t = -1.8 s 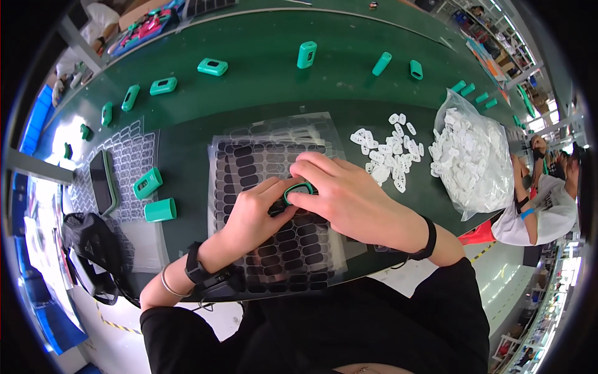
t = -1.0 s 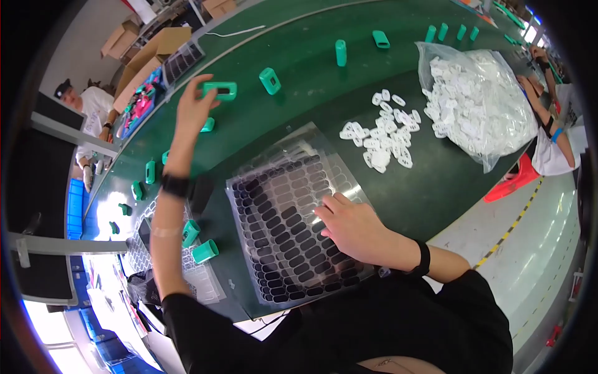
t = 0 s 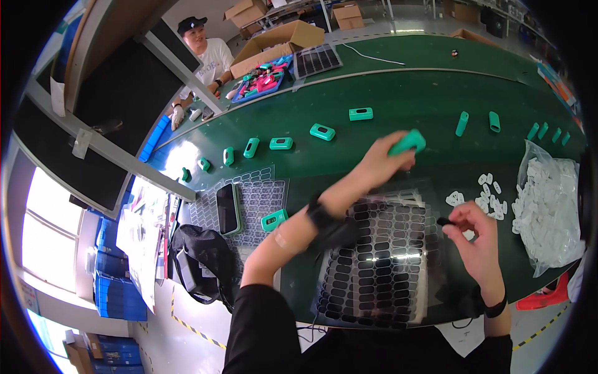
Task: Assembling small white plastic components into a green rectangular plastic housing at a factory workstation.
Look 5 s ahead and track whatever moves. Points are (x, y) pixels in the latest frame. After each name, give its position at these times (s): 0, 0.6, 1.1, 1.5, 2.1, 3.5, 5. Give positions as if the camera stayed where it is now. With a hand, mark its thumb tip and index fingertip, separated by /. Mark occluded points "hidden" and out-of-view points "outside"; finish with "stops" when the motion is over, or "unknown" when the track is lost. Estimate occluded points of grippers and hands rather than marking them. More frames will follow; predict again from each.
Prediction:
green plastic housing: (407, 144) (383, 245) (385, 253) (389, 259) (364, 252) (385, 257) (385, 256)
black oval sticker: (445, 222) (388, 254) (390, 260) (391, 264) hidden hidden hidden
left hand: (413, 155)/(414, 141) (380, 261)/(384, 236) (382, 268)/(384, 248) (387, 270)/(389, 252) (361, 260)/(359, 243) (387, 266)/(382, 252) (389, 264)/(383, 251)
right hand: (443, 234)/(450, 226) (394, 257)/(394, 252) (393, 258)/(396, 238) (396, 263)/(398, 250) (471, 186)/(469, 179) (398, 261)/(398, 255) (415, 267)/(397, 256)

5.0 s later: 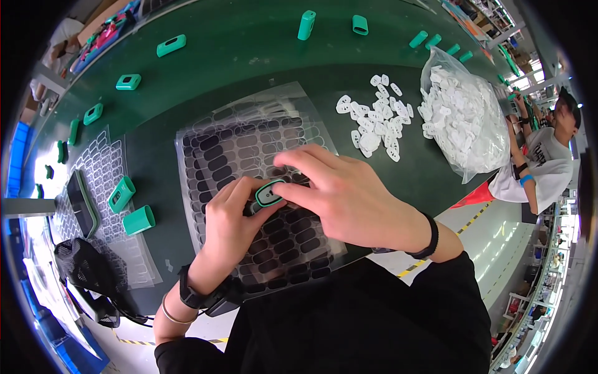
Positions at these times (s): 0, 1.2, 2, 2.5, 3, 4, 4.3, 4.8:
green plastic housing: (270, 194) (212, 31) stops
green plastic housing: (138, 220) hidden (157, 194) (235, 161) (244, 167) (292, 192) (299, 198) (259, 183)
black oval sticker: hidden hidden hidden (332, 97) (301, 150) (279, 196) hidden hidden
left hand: (279, 202)/(265, 188) (206, 23)/(204, 27) (155, 199)/(152, 179) (221, 162)/(219, 147) (218, 175)/(224, 155) (271, 207)/(259, 180) (274, 212)/(263, 186) (261, 193)/(259, 166)
right hand: (316, 198)/(287, 190) (273, 221)/(269, 205) (285, 218)/(293, 210) (339, 104)/(338, 95) (311, 154)/(310, 146) (287, 200)/(287, 174) (301, 191)/(300, 171) (361, 110)/(365, 108)

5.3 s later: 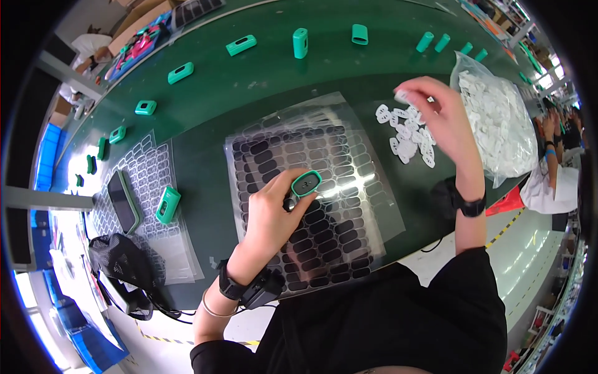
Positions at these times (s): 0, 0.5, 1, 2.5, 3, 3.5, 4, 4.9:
green plastic housing: (305, 185) (302, 188) (306, 190) (242, 47) stops
green plastic housing: (167, 205) (167, 205) (167, 205) (168, 203) (247, 173) (274, 159) (312, 177) (300, 191)
black oval sticker: hidden hidden hidden (341, 200) (332, 157) (334, 163) (318, 184) hidden
small white plastic insert: (403, 96) (306, 187) (308, 185) hidden hidden hidden hidden hidden
left hand: (308, 193)/(304, 172) (312, 196)/(307, 172) (308, 198)/(304, 174) (180, 215)/(172, 182) (245, 157)/(236, 148) (257, 162)/(256, 140) (314, 199)/(298, 172) (271, 203)/(259, 191)
right hand: (407, 94)/(402, 90) (321, 203)/(324, 186) (333, 199)/(310, 192) (353, 200)/(357, 190) (345, 157)/(338, 148) (345, 163)/(338, 152) (328, 183)/(328, 177) (307, 202)/(315, 184)

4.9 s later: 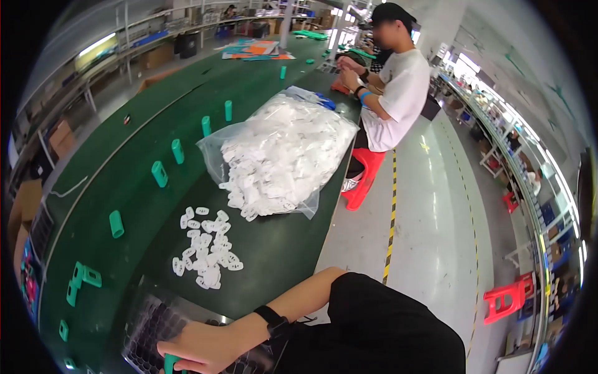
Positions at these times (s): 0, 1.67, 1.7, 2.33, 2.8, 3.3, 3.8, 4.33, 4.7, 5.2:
green plastic housing: (173, 363) (210, 340) (215, 331) (239, 303) (237, 300) (183, 305) (105, 301) (57, 288) (78, 291) (78, 291)
green plastic housing: (92, 277) (92, 277) (92, 277) (92, 277) (92, 277) (92, 277) (92, 277) (92, 277) (92, 277) (85, 335)
small white plastic insert: hidden (220, 232) (224, 234) (239, 305) (238, 299) hidden hidden hidden hidden hidden
left hand: (177, 372)/(166, 368) (218, 350)/(203, 330) (223, 341)/(209, 320) (244, 310)/(235, 297) (241, 309)/(232, 297) (236, 310)/(225, 295) (100, 296)/(76, 271) (58, 278)/(51, 270) (72, 250)/(62, 251) (90, 324)/(73, 304)
right hand: (181, 367)/(173, 355) (231, 229)/(224, 222) (236, 234)/(229, 227) (253, 291)/(246, 295) (260, 291)/(254, 292) (245, 302)/(233, 303) (244, 316)/(224, 318) (255, 364)/(225, 362) (256, 359)/(233, 353) (170, 326)/(165, 321)

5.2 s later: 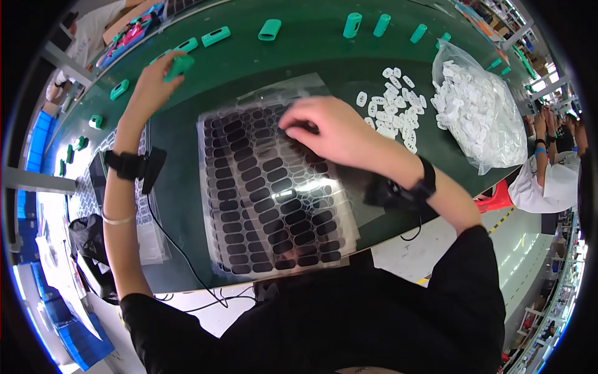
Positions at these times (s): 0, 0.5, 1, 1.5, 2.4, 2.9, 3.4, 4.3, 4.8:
green plastic housing: (179, 67) (172, 131) (187, 135) (182, 136) (260, 168) (266, 179) (302, 182) (270, 163) (281, 168)
black oval sticker: hidden hidden hidden hidden (270, 165) (288, 175) (306, 184) (279, 170) (295, 177)
left hand: (181, 82)/(180, 54) (171, 136)/(161, 120) (190, 146)/(175, 126) (177, 144)/(166, 125) (244, 169)/(233, 151) (254, 186)/(240, 162) (297, 196)/(293, 167) (275, 180)/(257, 150) (287, 192)/(265, 160)
right hand: (292, 133)/(289, 126) (242, 132)/(245, 122) (242, 137)/(243, 124) (231, 129)/(237, 121) (272, 172)/(277, 163) (277, 175)/(281, 161) (323, 185)/(316, 169) (360, 158)/(343, 139) (315, 182)/(316, 177)

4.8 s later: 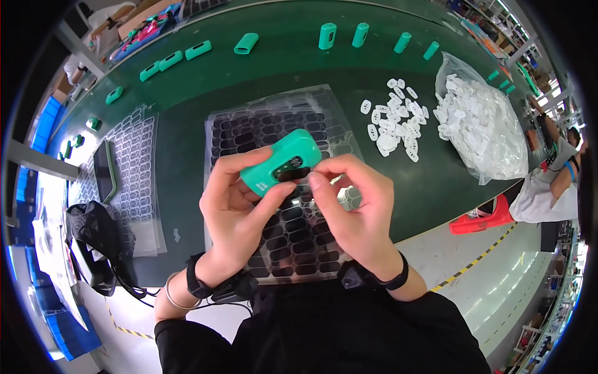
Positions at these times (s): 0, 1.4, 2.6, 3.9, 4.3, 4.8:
green plastic housing: (280, 163) (291, 183) (304, 163) (253, 112) (227, 36) (222, 38)
green plastic housing: (246, 43) (246, 43) (246, 43) (246, 43) (246, 43) (201, 55)
black oval sticker: (293, 173) (297, 190) hidden hidden hidden hidden
left hand: (284, 189)/(265, 155) (284, 196)/(279, 167) (305, 177)/(310, 153) (260, 127)/(258, 104) (229, 31)/(211, 33) (200, 62)/(195, 55)
right hand: (313, 179)/(314, 175) (312, 182)/(320, 163) (328, 127)/(333, 124) (387, 168)/(364, 155) (331, 247)/(322, 232) (284, 158)/(283, 144)

